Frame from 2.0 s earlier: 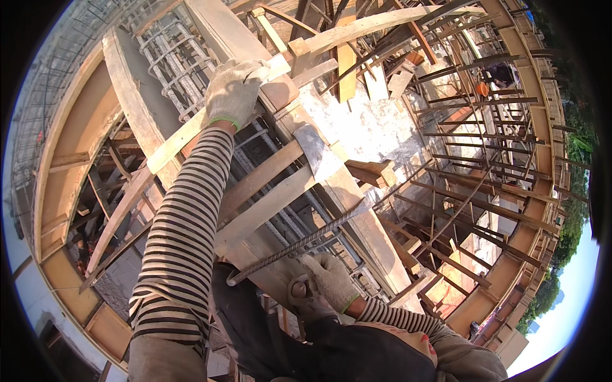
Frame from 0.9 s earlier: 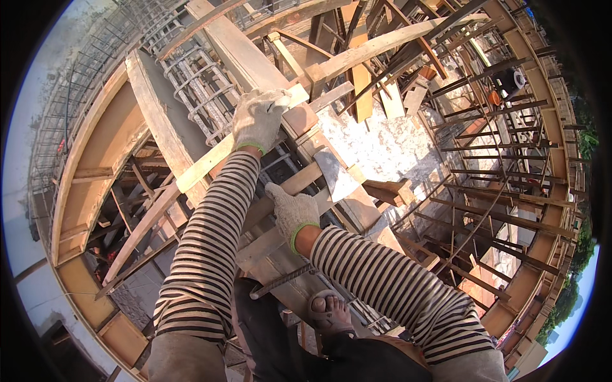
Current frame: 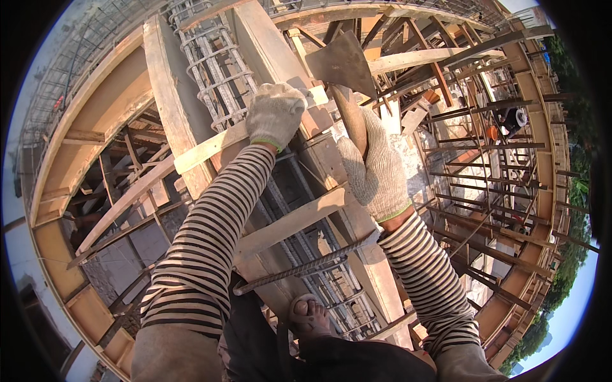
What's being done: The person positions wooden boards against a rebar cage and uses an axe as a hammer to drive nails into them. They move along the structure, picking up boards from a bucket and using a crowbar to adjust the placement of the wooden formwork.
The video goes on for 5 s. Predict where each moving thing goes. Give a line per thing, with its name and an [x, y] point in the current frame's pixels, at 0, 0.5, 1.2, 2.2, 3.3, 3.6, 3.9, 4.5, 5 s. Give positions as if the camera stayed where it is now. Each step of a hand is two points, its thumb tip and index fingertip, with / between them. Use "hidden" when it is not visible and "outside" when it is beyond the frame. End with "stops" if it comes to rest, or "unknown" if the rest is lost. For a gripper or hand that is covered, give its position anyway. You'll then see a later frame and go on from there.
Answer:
axe with wooden handle: [349, 105] [337, 109] [358, 98] [382, 89] [363, 110] [382, 80] [383, 89] [350, 109] [355, 93]
pale narrow wooden slat: [236, 135] [240, 135] [263, 119] [268, 117] stops
left hand: [298, 103]/[291, 103] [300, 105]/[295, 104] [274, 126]/[257, 112] [275, 125]/[259, 120] [276, 124]/[261, 120] [279, 126]/[262, 122] [278, 127]/[262, 122] [282, 124]/[267, 117] [274, 120]/[262, 119]
right hand: [342, 146]/[358, 112] [337, 139]/[351, 120] [359, 139]/[373, 114] [360, 118]/[373, 110] [367, 97]/[362, 117] [381, 72]/[373, 93] [381, 72]/[378, 95] [357, 126]/[373, 123] [358, 110]/[372, 114]

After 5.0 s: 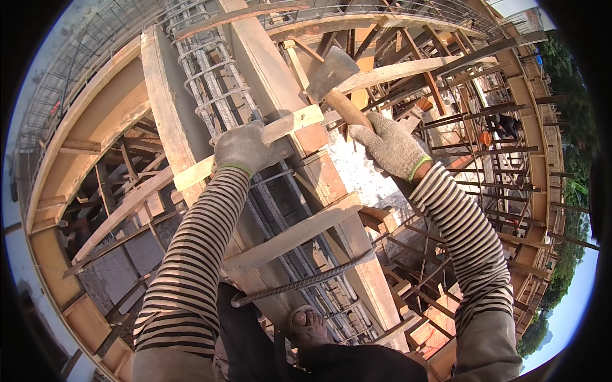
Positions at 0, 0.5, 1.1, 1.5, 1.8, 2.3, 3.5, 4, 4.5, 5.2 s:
axe with wooden handle: [347, 110] [367, 65] [355, 108] [380, 95] [366, 90] [351, 203] [336, 231] [322, 230] [324, 234] [268, 203]
pale narrow wooden slat: [264, 135] [258, 135] [264, 134] [263, 135] [258, 136] [245, 143] stops
left hand: [269, 138]/[256, 136] [265, 140]/[252, 137] [271, 141]/[258, 137] [270, 140]/[256, 137] [268, 143]/[251, 138] [271, 191]/[252, 150] [196, 211]/[194, 208] [187, 199]/[181, 192] [180, 183]/[176, 179] [187, 176]/[183, 169]
right hand: [351, 129]/[364, 131] [366, 109]/[371, 86] [351, 135]/[367, 124] [354, 129]/[369, 124] [354, 120]/[367, 118] [341, 228]/[347, 228] [324, 251]/[331, 251] [315, 256]/[324, 255] [316, 264]/[325, 252] [275, 245]/[282, 217]

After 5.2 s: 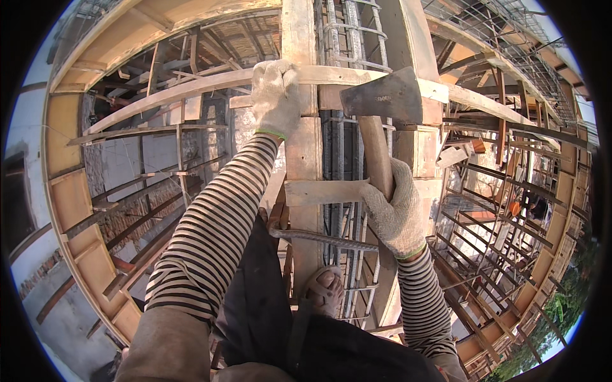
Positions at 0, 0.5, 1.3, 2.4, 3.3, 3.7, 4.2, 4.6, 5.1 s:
axe with wooden handle: [374, 143] [357, 104] [331, 89] [383, 221] [359, 231] stops
left hand: [298, 73]/[291, 66] [296, 74]/[293, 67] [301, 75]/[294, 66] [292, 73]/[283, 64] [311, 174]/[313, 137] [312, 159]/[314, 123] [318, 165]/[320, 127] [321, 168]/[324, 129] [362, 358]/[385, 352]
right hand: [367, 187]/[380, 164] [356, 145]/[370, 117] [342, 125]/[354, 91] [359, 259]/[375, 241] [355, 312]/[386, 304] [375, 304]/[392, 293] [373, 304]/[394, 294] [375, 305]/[395, 296] [375, 298]/[390, 295]

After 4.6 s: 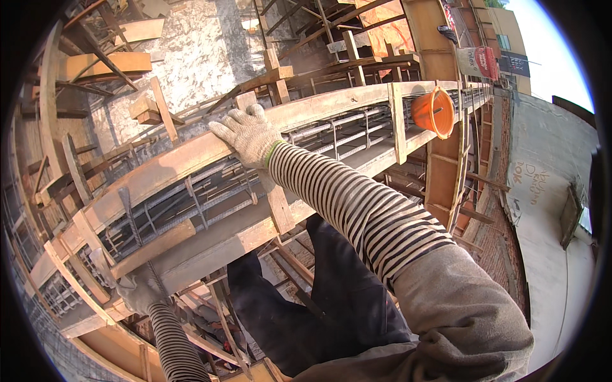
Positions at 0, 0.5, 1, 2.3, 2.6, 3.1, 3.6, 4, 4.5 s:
left hand: [135, 275]/[117, 284] [306, 162]/[286, 133] [347, 88]/[326, 87] [388, 45]/[376, 38] [440, 88]/[439, 72] [434, 90]/[430, 75] [430, 94]/[427, 78] [429, 96]/[422, 79] [428, 96]/[421, 79]
right hand: [233, 147]/[214, 123] [228, 144]/[218, 127] [425, 151]/[425, 155] [389, 129]/[383, 140] [384, 127]/[378, 136] [446, 127]/[440, 137] [438, 116]/[440, 131] [480, 93]/[477, 94] [484, 58]/[484, 53]

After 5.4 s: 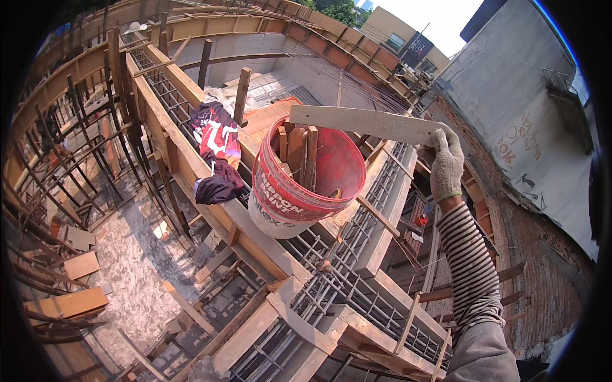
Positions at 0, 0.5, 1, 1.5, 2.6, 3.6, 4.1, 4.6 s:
light flat wooden board: [365, 122] [184, 327] [153, 361] [114, 367] [125, 348] hidden hidden hidden
left hand: [229, 371]/[209, 354] [233, 374]/[211, 355] [230, 369]/[213, 357] outside unknown
right hand: [433, 133]/[430, 127] [258, 339]/[257, 337] [214, 369]/[213, 362] outside [147, 347]/[142, 336] unknown

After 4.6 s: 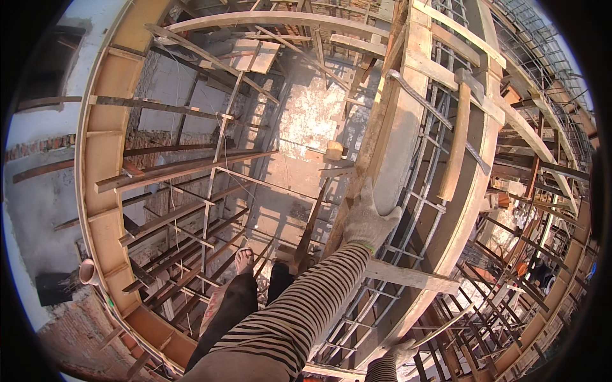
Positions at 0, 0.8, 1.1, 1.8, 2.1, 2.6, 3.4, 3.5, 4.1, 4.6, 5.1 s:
light flat wooden board: [443, 328] [513, 136] [514, 147] [508, 158] [511, 170] [512, 195] outside outside [466, 4] [461, 11] [461, 9]
left hand: [393, 211]/[360, 180] [360, 234]/[349, 197] [385, 3]/outside outside outside outside outside outside outside outside outside
right hand: [417, 337]/[418, 344] [491, 143]/[497, 174] [490, 151]/[498, 179] [488, 158]/[490, 186] [488, 160]/[486, 188] [492, 177]/[486, 201] outside outside outside outside outside

